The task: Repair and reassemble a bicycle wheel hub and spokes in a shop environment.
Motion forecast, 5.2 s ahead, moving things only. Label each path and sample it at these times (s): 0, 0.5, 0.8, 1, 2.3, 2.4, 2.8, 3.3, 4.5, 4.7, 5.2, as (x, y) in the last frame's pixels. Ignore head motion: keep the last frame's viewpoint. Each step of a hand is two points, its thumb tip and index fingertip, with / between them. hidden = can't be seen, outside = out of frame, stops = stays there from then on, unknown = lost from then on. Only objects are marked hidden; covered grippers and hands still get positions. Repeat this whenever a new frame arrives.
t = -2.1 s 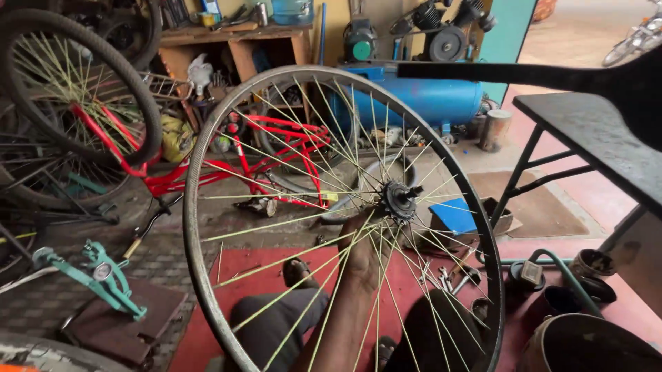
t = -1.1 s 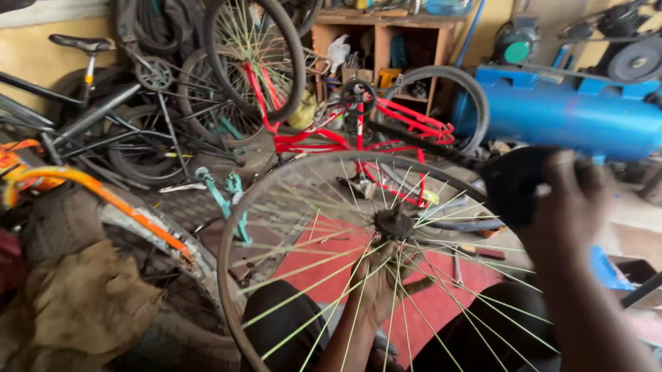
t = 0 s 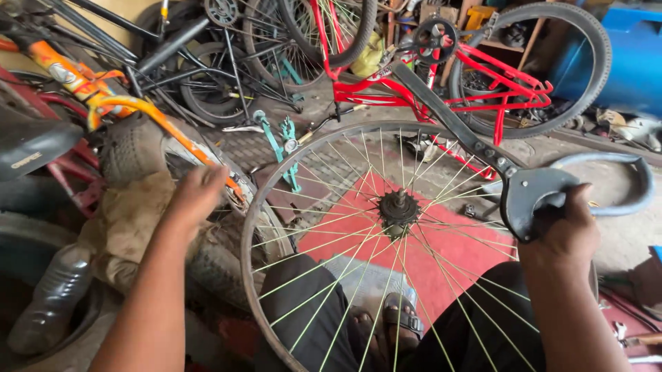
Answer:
bicycle wheel rim with pale green spokes: (398, 217) (398, 217) (398, 217) (398, 217) (398, 217) (398, 217) (398, 217) (415, 121) (477, 109) (489, 113) (529, 132)
black long-handled freewheel remover tool: (512, 178) (436, 231) (424, 242) (429, 249) (421, 261) (416, 257) (424, 261) (417, 200) (445, 195) (452, 200) (487, 217)
left hand: (227, 174)/(231, 175) (406, 178)/(459, 208) (372, 241)/(363, 224) (361, 256)/(368, 276) (439, 268)/(443, 271) (432, 265)/(434, 262) (437, 273)/(437, 263) (427, 218)/(427, 204) (442, 201)/(454, 196) (449, 208)/(462, 202) (481, 229)/(498, 210)
right hand: (589, 186)/(559, 178) (512, 208)/(499, 203) (474, 226)/(470, 212) (495, 209)/(486, 187) (446, 224)/(429, 212) (441, 224)/(426, 212) (443, 198)/(443, 202) (449, 125)/(449, 116) (532, 147)/(516, 146) (553, 161)/(534, 145) (480, 271)/(541, 240)

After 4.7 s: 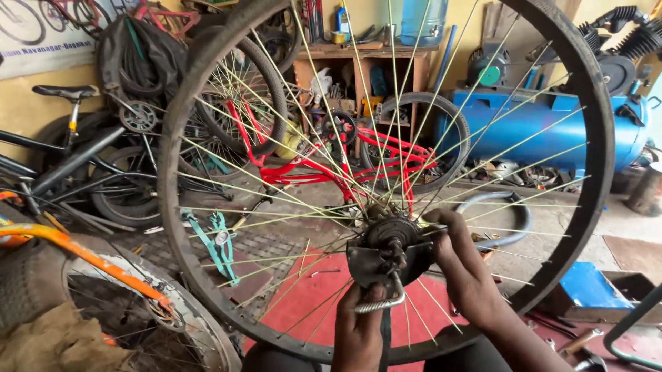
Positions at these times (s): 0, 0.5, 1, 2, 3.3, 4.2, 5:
bicycle wheel rim with pale green spokes: (384, 212) (413, 224) (436, 225) (450, 241) (441, 236) (441, 228) (431, 221)
black long-handled freewheel remover tool: (381, 279) (408, 290) (429, 292) (448, 300) (436, 297) (439, 288) (430, 275)
left hand: (380, 286)/(390, 277) (409, 300)/(418, 279) (426, 301)/(438, 282) (446, 315)/(454, 304) (438, 306)/(449, 297) (436, 299)/(447, 293) (432, 289)/(443, 285)
right hand: (440, 235)/(427, 223) (413, 344)/(447, 306) (460, 333)/(476, 325) (507, 344)/(516, 319) (505, 340)/(512, 311) (461, 349)/(465, 346) (493, 281)/(496, 268)

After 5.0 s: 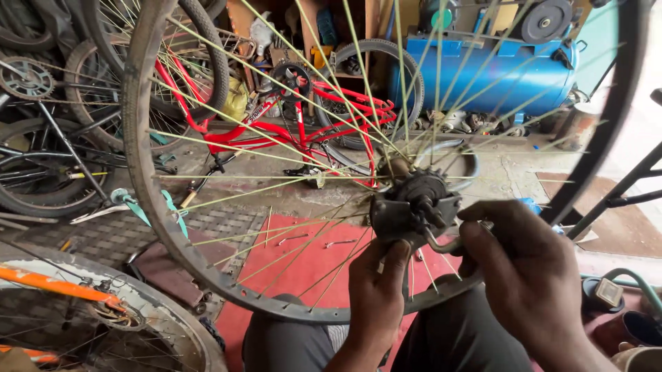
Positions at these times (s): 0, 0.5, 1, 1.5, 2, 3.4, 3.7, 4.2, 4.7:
bicycle wheel rim with pale green spokes: (401, 174) (400, 168) (383, 163) (363, 163) (366, 160) (370, 165) (391, 182) (399, 190) (386, 190)
black long-handled freewheel remover tool: (401, 231) (402, 229) (394, 225) (381, 219) (381, 222) (390, 224) (392, 234) (408, 246) (404, 243)
left hand: (404, 246)/(413, 239) (402, 241)/(414, 235) (390, 235)/(399, 228) (375, 228)/(385, 228) (379, 234)/(389, 230) (388, 236)/(397, 237) (396, 249)/(402, 248) (410, 253)/(414, 252) (404, 254)/(405, 251)
right hand: (469, 230)/(471, 216) (426, 290)/(439, 275) (438, 193)/(435, 179) (422, 223)/(442, 186) (417, 251)/(422, 235) (418, 281)/(420, 256) (418, 248)/(420, 222) (456, 252)/(438, 210) (439, 262)/(449, 246)

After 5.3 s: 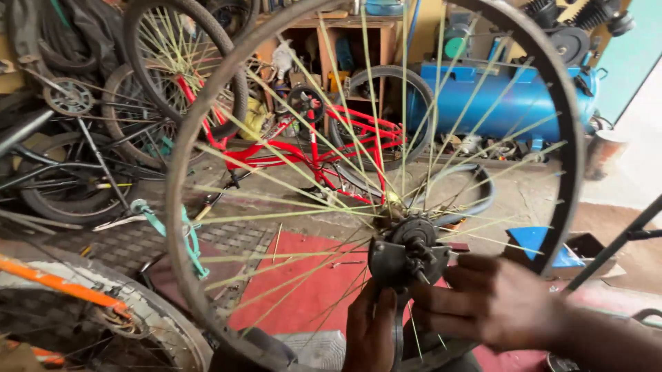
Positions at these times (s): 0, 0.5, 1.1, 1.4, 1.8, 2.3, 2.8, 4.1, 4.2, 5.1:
bicycle wheel rim with pale green spokes: (397, 219) (417, 210) (395, 201) (393, 207) (398, 208) (393, 207) (395, 203) (396, 139) (393, 159) (422, 198)
black long-handled freewheel remover tool: (397, 277) (417, 258) (382, 249) (382, 244) (390, 243) (386, 243) (388, 245) (440, 184) (435, 199) (463, 238)
left hand: (389, 293)/(405, 277) (307, 314)/(289, 292) (246, 116)/(236, 129) (286, 69)/(270, 81) (299, 68)/(282, 78) (298, 65)/(286, 71) (275, 87)/(261, 94) (249, 184)/(252, 204) (261, 216)/(263, 231) (294, 142)/(288, 164)
right hand: (449, 324)/(423, 308) (410, 279)/(424, 267) (411, 231)/(411, 218) (439, 227)/(419, 212) (456, 222)/(435, 217) (432, 246)/(452, 224) (442, 241)/(471, 219) (464, 167)/(476, 156) (462, 186)/(470, 175) (490, 230)/(489, 221)

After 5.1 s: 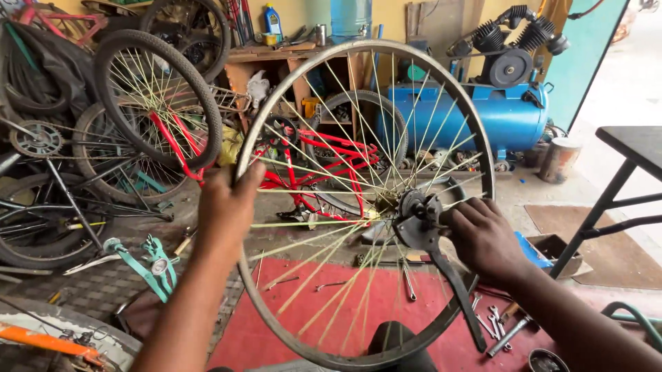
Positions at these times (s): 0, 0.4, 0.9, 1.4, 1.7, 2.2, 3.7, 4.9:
bicycle wheel rim with pale green spokes: (385, 209) (387, 218) (379, 214) (391, 183) (389, 201) (372, 203) (355, 212) (312, 224)
black long-handled freewheel remover tool: (427, 242) (429, 246) (442, 242) (447, 188) (448, 197) (429, 189) (414, 181) (345, 237)
left hand: (258, 168)/(255, 189) (262, 244)/(255, 259) (266, 259)/(253, 274) (248, 259)/(242, 259) (241, 210)/(240, 226) (243, 130)/(231, 147) (222, 167)/(214, 162) (244, 209)/(249, 209)
right hand: (450, 232)/(448, 224) (461, 235)/(448, 250) (469, 235)/(461, 253) (463, 189)/(463, 197) (457, 203)/(460, 202) (437, 215)/(437, 208) (415, 217)/(428, 211) (343, 215)/(342, 224)

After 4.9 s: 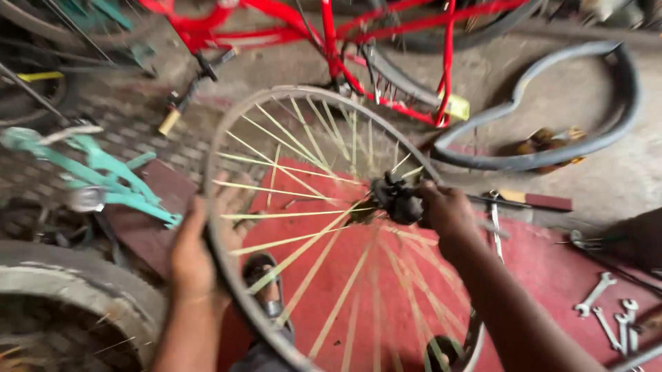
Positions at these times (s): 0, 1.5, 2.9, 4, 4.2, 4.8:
bicycle wheel rim with pale green spokes: (362, 212) (311, 186) (325, 205) (353, 196) (354, 196) (360, 194)
black long-handled freewheel remover tool: (409, 207) (335, 227) (335, 227) (325, 203) (325, 202) (330, 206)
left hand: (202, 199)/(225, 176) (267, 79)/(268, 78) (267, 124)/(252, 104) (308, 215)/(298, 210) (307, 217)/(298, 210) (318, 208)/(300, 185)
right hand: (422, 183)/(415, 195) (355, 178)/(348, 173) (382, 182)/(385, 159) (383, 119)/(402, 127) (380, 121)/(399, 123) (400, 120)/(407, 106)

